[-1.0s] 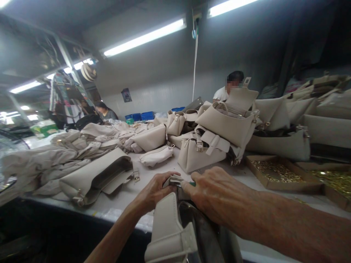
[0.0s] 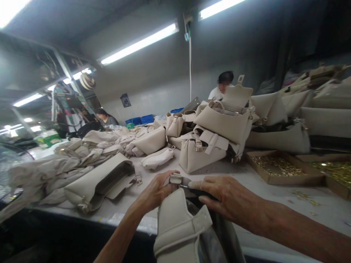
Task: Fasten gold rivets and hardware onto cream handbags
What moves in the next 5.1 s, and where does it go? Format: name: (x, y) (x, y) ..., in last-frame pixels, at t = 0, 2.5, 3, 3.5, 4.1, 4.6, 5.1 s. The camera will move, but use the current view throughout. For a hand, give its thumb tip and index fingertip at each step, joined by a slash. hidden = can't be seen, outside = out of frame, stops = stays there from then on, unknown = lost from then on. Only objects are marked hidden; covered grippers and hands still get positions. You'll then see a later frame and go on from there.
cream handbag with gold buckle: (192, 228) (159, 174) (176, 183) (161, 196) (154, 219) (156, 216) (157, 217)
green-handled pliers: (196, 191) hidden hidden hidden (206, 188) stops
left hand: (179, 183)/(181, 185) (160, 163)/(164, 153) (182, 167)/(187, 156) (185, 201)/(189, 199) (150, 186)/(153, 198) (150, 181)/(145, 199) (150, 186)/(146, 201)

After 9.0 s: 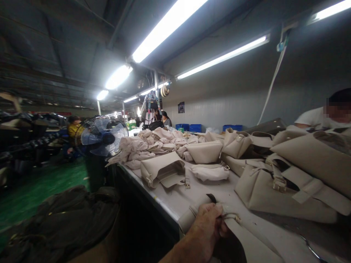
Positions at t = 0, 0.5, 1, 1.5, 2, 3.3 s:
cream handbag with gold buckle: (230, 237) (224, 227) (230, 261) (231, 258) (229, 257) (230, 262)
left hand: (224, 203)/(225, 217) (222, 201)/(222, 211) (225, 205)/(222, 218) (222, 206)/(221, 219) (221, 205)/(220, 219) (222, 204)/(222, 216)

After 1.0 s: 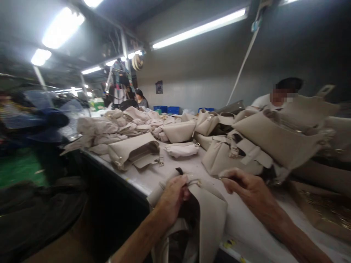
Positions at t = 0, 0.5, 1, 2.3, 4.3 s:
cream handbag with gold buckle: (192, 219) (194, 216) (192, 216) (193, 219) (192, 190)
left hand: (192, 175)/(189, 186) (190, 176)/(188, 187) (189, 175)/(188, 187) (190, 175)/(189, 185) (182, 184)/(183, 178)
right hand: (227, 181)/(230, 189) (198, 177)/(197, 179) (194, 178)/(191, 181) (190, 172)/(198, 180) (186, 172)/(191, 175)

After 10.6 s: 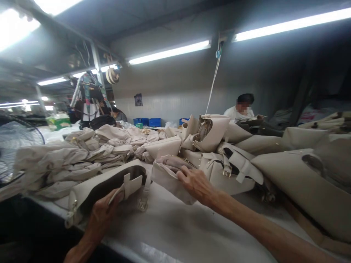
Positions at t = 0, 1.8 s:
unlined cream handbag shell: (107, 191) outside
cream fabric lining pouch: (174, 178) (246, 183)
left hand: (122, 194)/(126, 190) (240, 243)/(232, 216)
right hand: (183, 177)/(179, 177) (282, 195)/(286, 198)

